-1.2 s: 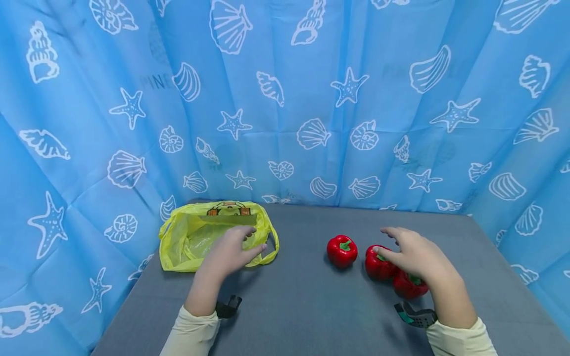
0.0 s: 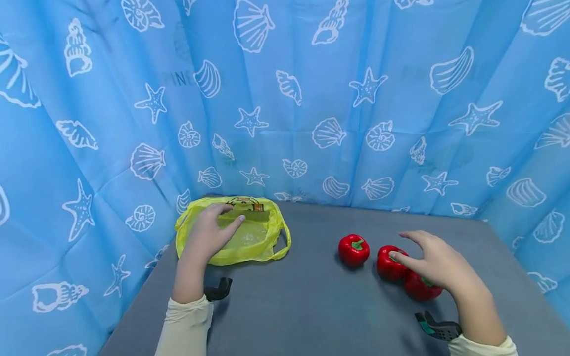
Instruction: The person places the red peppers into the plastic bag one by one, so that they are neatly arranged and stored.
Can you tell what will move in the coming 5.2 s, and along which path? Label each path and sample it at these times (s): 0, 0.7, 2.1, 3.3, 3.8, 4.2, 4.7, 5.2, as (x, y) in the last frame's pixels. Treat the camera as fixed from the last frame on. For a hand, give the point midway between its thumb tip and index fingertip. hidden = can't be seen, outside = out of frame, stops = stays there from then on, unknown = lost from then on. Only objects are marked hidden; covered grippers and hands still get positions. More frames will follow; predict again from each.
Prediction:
left hand: (245, 213) (212, 205) (185, 216) stops
right hand: (400, 247) (419, 260) (430, 272) (427, 275) (428, 278) (427, 278) (430, 276) (430, 273)

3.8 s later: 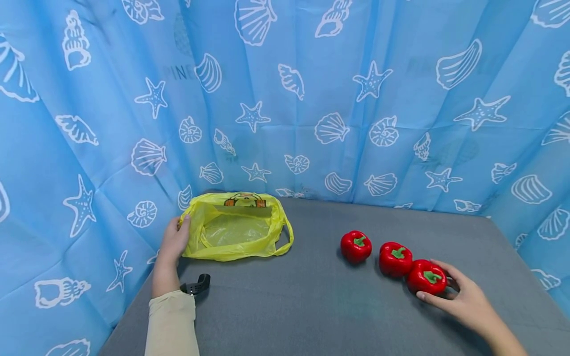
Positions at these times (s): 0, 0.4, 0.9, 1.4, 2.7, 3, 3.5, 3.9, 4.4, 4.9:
red bell pepper: (427, 279) (427, 279) (430, 276) (431, 273) (409, 261) (403, 259) (393, 255) (383, 252) (366, 248) (350, 242)
right hand: (430, 275) (430, 275) (432, 273) (433, 271) (411, 258) (406, 255) (396, 253) (386, 249) (370, 245) (353, 242)

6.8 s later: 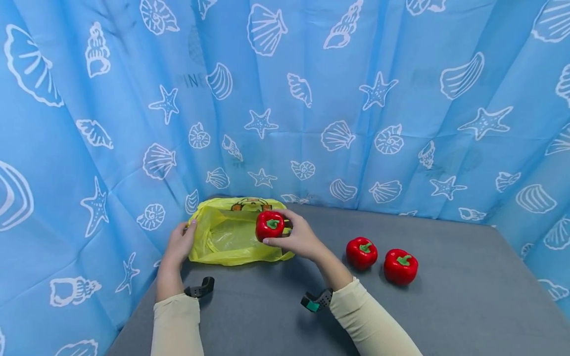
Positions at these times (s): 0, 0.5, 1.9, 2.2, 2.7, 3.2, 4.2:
red bell pepper: (270, 225) (245, 226) (214, 239) stops
right hand: (272, 225) (248, 226) (218, 239) (220, 239) (232, 230) (281, 242) (371, 247)

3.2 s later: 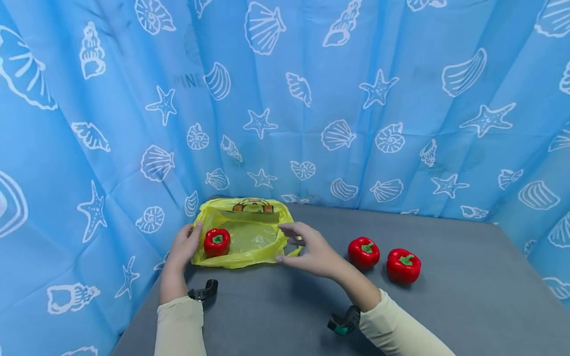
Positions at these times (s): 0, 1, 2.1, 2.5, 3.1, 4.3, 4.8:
right hand: (282, 243) (373, 247) (408, 245) (404, 250) (398, 254) (401, 260) (401, 260)

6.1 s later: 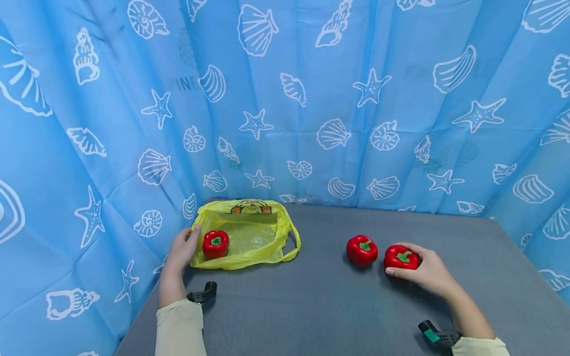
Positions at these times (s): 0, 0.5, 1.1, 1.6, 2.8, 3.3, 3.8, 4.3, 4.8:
red bell pepper: (402, 260) (401, 259) (400, 258) (400, 256) (393, 255) (389, 256) (386, 256) (383, 255) (374, 254)
right hand: (398, 256) (397, 255) (395, 254) (395, 253) (389, 250) (384, 251) (381, 251) (379, 250) (370, 249)

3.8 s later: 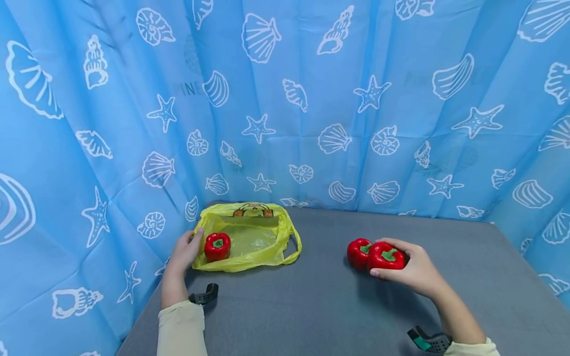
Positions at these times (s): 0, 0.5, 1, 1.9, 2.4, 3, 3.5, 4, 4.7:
red bell pepper: (387, 258) (383, 257) (375, 257) (341, 252) (318, 247) (286, 238) (261, 228) (246, 229) (242, 241)
right hand: (381, 254) (379, 253) (371, 252) (335, 251) (313, 248) (281, 240) (257, 229) (244, 230) (240, 242)

